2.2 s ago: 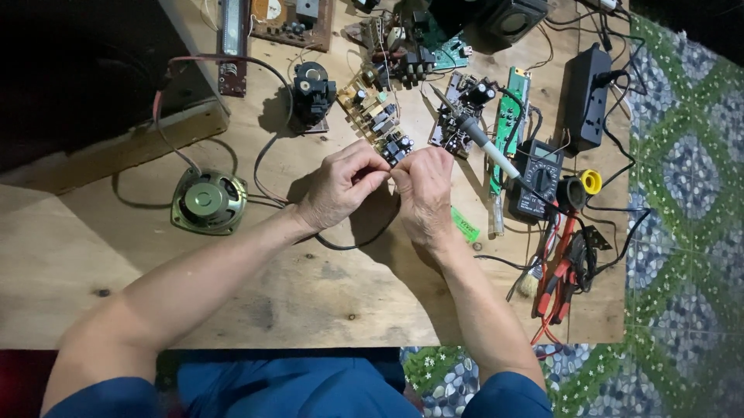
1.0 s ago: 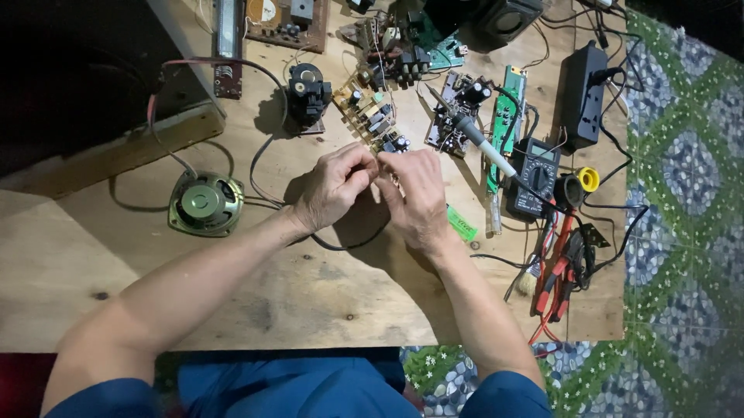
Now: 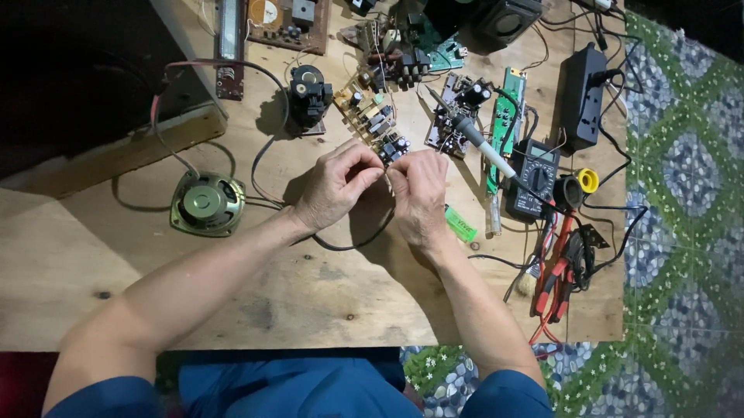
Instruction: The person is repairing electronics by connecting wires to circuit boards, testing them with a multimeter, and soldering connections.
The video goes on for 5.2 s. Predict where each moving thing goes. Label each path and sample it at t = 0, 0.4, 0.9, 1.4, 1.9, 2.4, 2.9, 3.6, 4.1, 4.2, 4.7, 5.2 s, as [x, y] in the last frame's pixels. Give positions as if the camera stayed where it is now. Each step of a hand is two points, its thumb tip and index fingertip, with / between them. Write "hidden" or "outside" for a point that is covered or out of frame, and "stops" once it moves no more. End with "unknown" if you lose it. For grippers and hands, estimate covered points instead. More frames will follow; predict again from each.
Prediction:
left hand: [382, 170]/[381, 168] [380, 168]/[380, 168] [382, 170]/[383, 169] [384, 174]/[386, 173] [374, 168]/[372, 179] [379, 172]/[376, 174] [380, 173]/[380, 173] [383, 172]/[385, 169] [379, 173]/[380, 176] [377, 173]/[376, 176] [373, 180]/[370, 186] [378, 174]/[378, 174]
right hand: [387, 167]/[390, 171] [382, 168]/[387, 176] [379, 169]/[386, 179] [387, 167]/[391, 180] [371, 177]/[374, 165] [383, 170]/[385, 174] [386, 167]/[390, 176] [386, 169]/[390, 180] [382, 173]/[383, 176] [373, 178]/[380, 156] [378, 174]/[377, 171] [381, 171]/[388, 176]

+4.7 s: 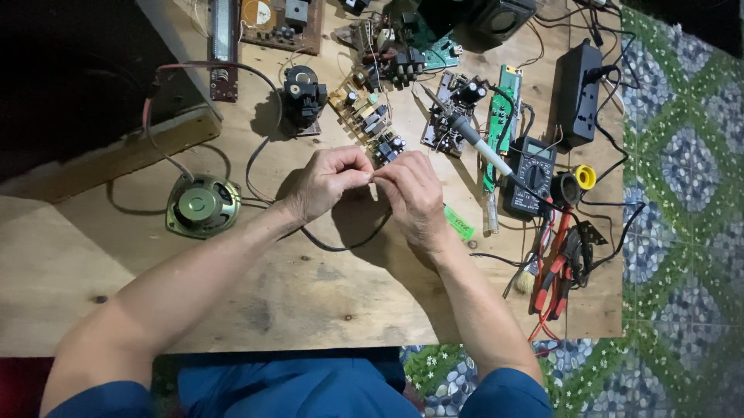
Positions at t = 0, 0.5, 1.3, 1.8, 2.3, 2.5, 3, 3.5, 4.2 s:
left hand: [369, 179]/[367, 184] [374, 173]/[374, 173] [375, 173]/[373, 178] [372, 174]/[365, 184] [374, 177]/[372, 179] [375, 167]/[373, 173] [377, 169]/[376, 177] stops
right hand: [374, 173]/[373, 170] [377, 169]/[384, 175] [378, 172]/[382, 172] [371, 176]/[373, 170] [377, 172]/[382, 173] [380, 173]/[386, 176] stops

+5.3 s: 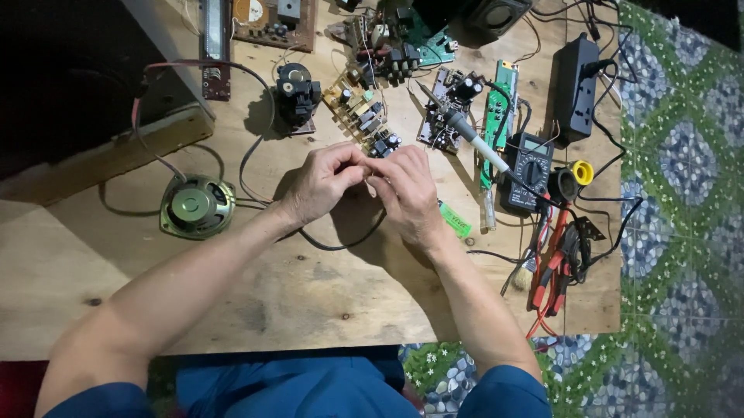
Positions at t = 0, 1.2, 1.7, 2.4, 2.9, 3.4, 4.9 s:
right hand: [365, 174]/[364, 157] [378, 165]/[383, 171] [377, 164]/[380, 173] [377, 164]/[381, 173] [375, 165]/[381, 175] [371, 171]/[375, 159] [376, 162]/[381, 164]

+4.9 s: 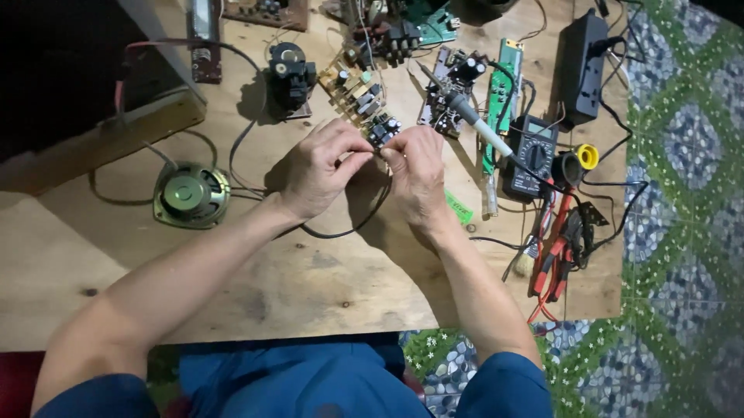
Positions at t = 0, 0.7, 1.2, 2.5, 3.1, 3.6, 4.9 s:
small circuit board with black components: hidden [386, 147] [386, 147] [403, 158] [406, 151] stops
left hand: [372, 151]/[370, 151] [372, 135]/[371, 134] [371, 129]/[374, 128] [358, 114]/[361, 113] [360, 116]/[364, 116] [356, 120]/[358, 120] [351, 118]/[354, 122]
right hand: [380, 147]/[385, 149] [382, 123]/[391, 125] [390, 127]/[390, 127] [401, 132]/[400, 125] [394, 169]/[405, 130] [395, 162]/[405, 123] [394, 161]/[407, 121]

